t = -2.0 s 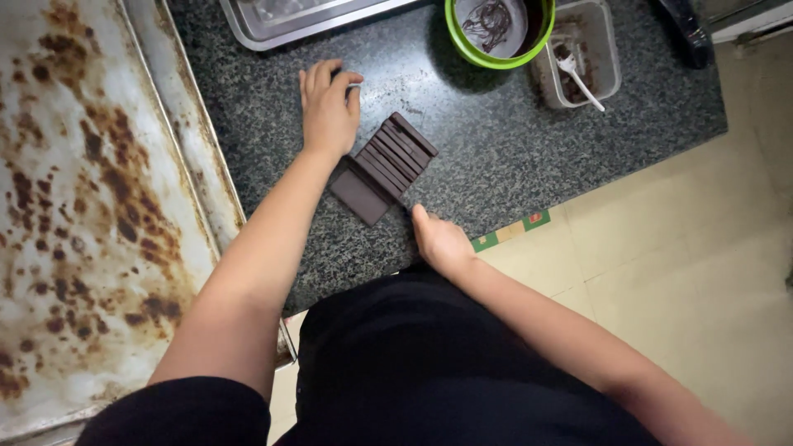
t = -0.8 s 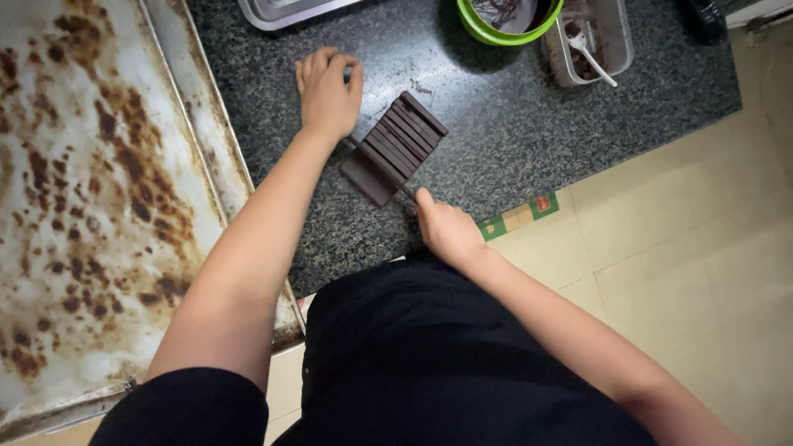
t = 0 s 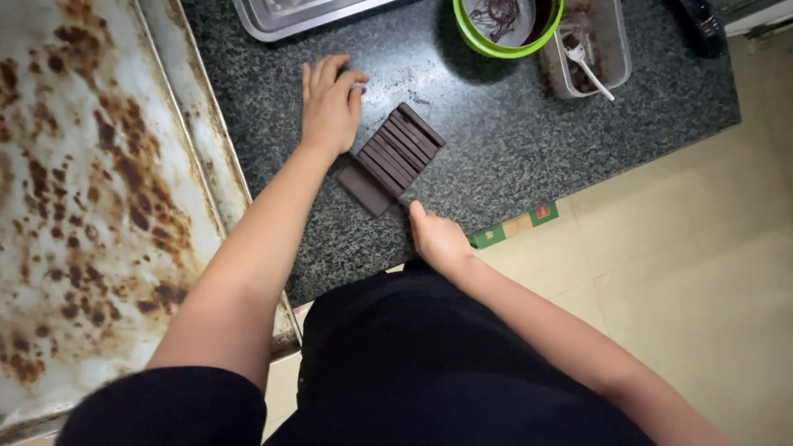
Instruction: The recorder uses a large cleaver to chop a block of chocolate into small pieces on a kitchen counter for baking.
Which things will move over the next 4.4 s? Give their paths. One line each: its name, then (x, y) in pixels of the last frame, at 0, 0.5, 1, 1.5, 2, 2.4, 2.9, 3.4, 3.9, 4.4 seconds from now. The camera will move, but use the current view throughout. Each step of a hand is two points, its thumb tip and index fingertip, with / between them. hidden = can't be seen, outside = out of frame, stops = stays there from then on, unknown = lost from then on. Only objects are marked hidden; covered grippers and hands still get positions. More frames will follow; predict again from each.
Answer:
left hand: (356, 90)/(360, 82) (356, 81)/(353, 72) (345, 80)/(344, 70) (345, 71)/(343, 70) (348, 77)/(345, 75) (347, 84)/(341, 82) (349, 79)/(344, 74) (357, 79)/(349, 70) (342, 82)/(338, 75) (343, 86)/(339, 80)
right hand: (416, 219)/(420, 214) (418, 227)/(424, 222) (412, 229)/(418, 223) (410, 229)/(415, 223) (411, 227)/(416, 222) (415, 230)/(417, 220) (412, 224)/(417, 219) (407, 225)/(414, 221) stops

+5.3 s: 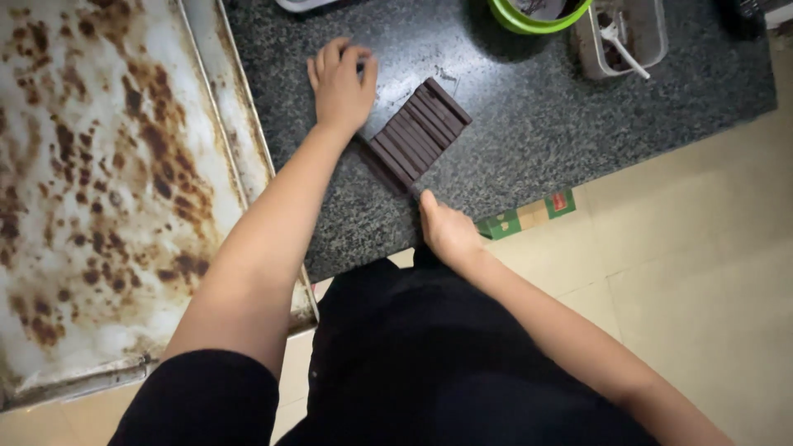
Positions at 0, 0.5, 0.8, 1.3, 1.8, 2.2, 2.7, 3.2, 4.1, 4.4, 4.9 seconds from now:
large dark cleaver: (398, 173) (394, 167) (402, 162) (437, 138) (519, 123) (532, 151) (525, 149) (507, 138) (468, 126) (462, 127) (459, 127)
sliced dark chocolate block: (416, 135) (416, 135) (416, 135) (416, 135) (423, 142) (428, 147) (432, 149) (430, 132) stops
single dark chocolate strip: hidden (378, 174) (378, 174) (361, 174) (369, 173) (375, 172) stops
left hand: (373, 61)/(366, 54) (318, 100)/(313, 88) (393, 188)/(346, 142) (381, 200)/(334, 136) (399, 180)/(464, 109) (397, 178)/(489, 125) (409, 184)/(499, 131) (461, 166)/(434, 72) (460, 171)/(407, 88) (454, 167)/(408, 91) (453, 163)/(411, 88)
right hand: (425, 212)/(429, 207) (427, 215)/(434, 211) (429, 214)/(438, 211) (458, 197)/(468, 196) (525, 178)/(535, 177) (541, 204)/(549, 203) (536, 198)/(543, 197) (523, 188)/(529, 187) (498, 171)/(500, 164) (492, 172)/(494, 166) (490, 177)/(492, 168)

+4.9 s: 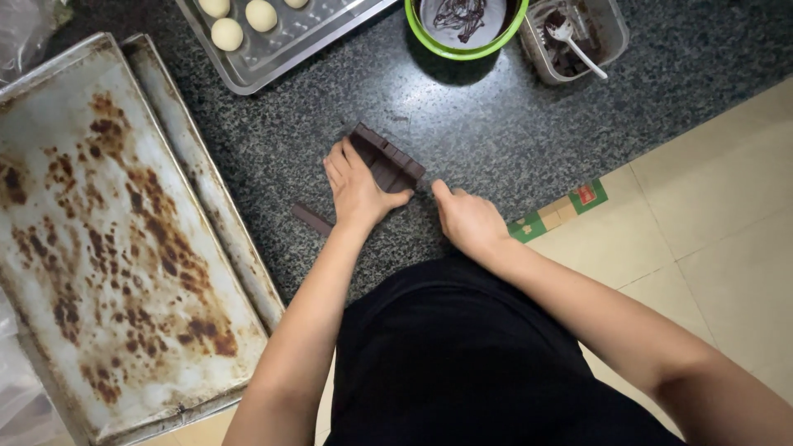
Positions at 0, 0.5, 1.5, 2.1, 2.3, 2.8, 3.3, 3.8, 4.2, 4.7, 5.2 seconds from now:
left hand: (408, 195)/(345, 137) (407, 195)/(343, 138) (354, 50)/(339, 28) (357, 61)/(345, 32) (358, 59)/(348, 32) (360, 61)/(346, 30) (354, 55)/(341, 33) (348, 54)/(339, 37) (351, 52)/(342, 38) (354, 61)/(347, 47) (360, 61)/(350, 41)

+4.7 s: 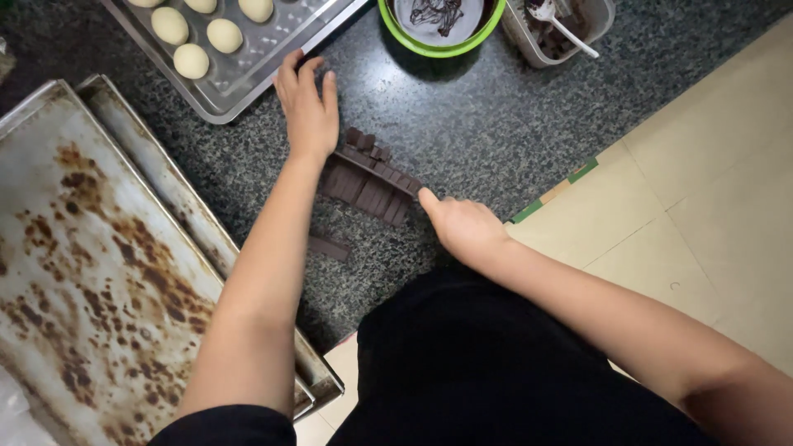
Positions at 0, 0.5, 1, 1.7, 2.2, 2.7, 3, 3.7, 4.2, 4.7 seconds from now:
large dark cleaver: (385, 178) (391, 179) (388, 178) (385, 189) stops
left hand: (330, 75)/(319, 61) (336, 74)/(321, 55) (336, 78)/(319, 58) (322, 86)/(314, 76) (327, 93)/(319, 82) (329, 90)/(322, 80) (328, 91)/(323, 82) (332, 88)/(327, 82) (337, 87)/(329, 79) (322, 86)/(318, 77)
right hand: (442, 216)/(434, 202) (442, 214)/(439, 204) (443, 214)/(438, 202) (442, 223)/(435, 208) (439, 228)/(434, 216) (439, 228)/(434, 217) (444, 227)/(435, 215) (433, 222)/(436, 215) (428, 223)/(433, 216) (432, 232)/(434, 222)

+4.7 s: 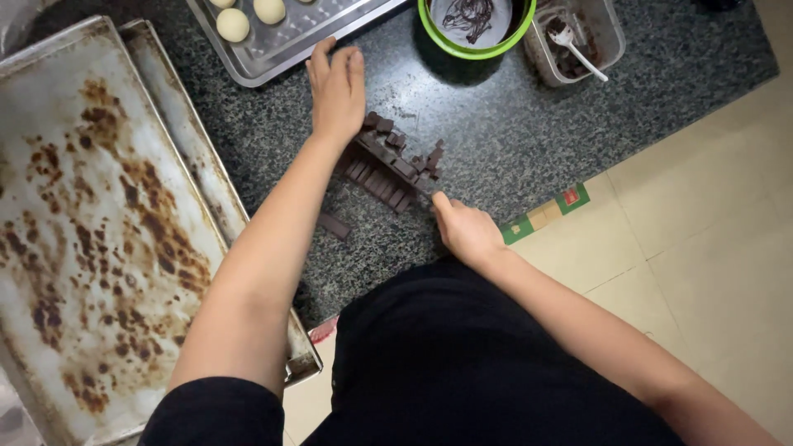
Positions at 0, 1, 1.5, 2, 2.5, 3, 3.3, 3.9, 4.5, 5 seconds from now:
large dark cleaver: (400, 172) (401, 179) (399, 180) (400, 180) (398, 180) (392, 182) (389, 180) (386, 189) (386, 189) (391, 183)
left hand: (358, 58)/(354, 51) (356, 68)/(352, 65) (359, 74)/(356, 69) (362, 75)/(356, 68) (358, 74)/(350, 65) (363, 176)/(306, 137) (407, 217)/(337, 161) (406, 220)/(325, 164) (406, 215)/(326, 161) (312, 90)/(267, 57)
right hand: (438, 215)/(440, 206) (436, 217)/(440, 209) (445, 218)/(440, 205) (437, 217)/(440, 210) (433, 217)/(438, 209) (441, 221)/(435, 210) (430, 219)/(434, 209) (431, 229)/(435, 220) (431, 227)/(434, 219) (431, 223)/(434, 215)

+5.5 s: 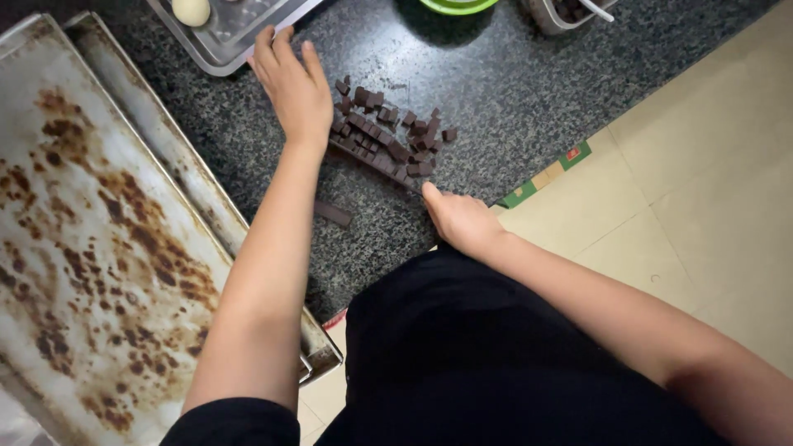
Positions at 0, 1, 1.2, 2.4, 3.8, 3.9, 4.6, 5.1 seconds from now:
large dark cleaver: (384, 170) (385, 171) (383, 170) (394, 166) (424, 132) (422, 132) (426, 127) (432, 170)
left hand: (308, 45)/(285, 27) (324, 50)/(299, 18) (326, 51)/(301, 20) (401, 207)/(379, 179) (433, 199)/(431, 162) (424, 199)/(423, 163) (419, 204)/(415, 179) (458, 197)/(448, 162)
right hand: (430, 207)/(434, 199) (437, 208)/(434, 198) (437, 207)/(433, 197) (441, 206)/(446, 195) (461, 175)/(457, 168) (461, 176)/(457, 168) (469, 169)/(469, 155) (485, 192)/(484, 165)

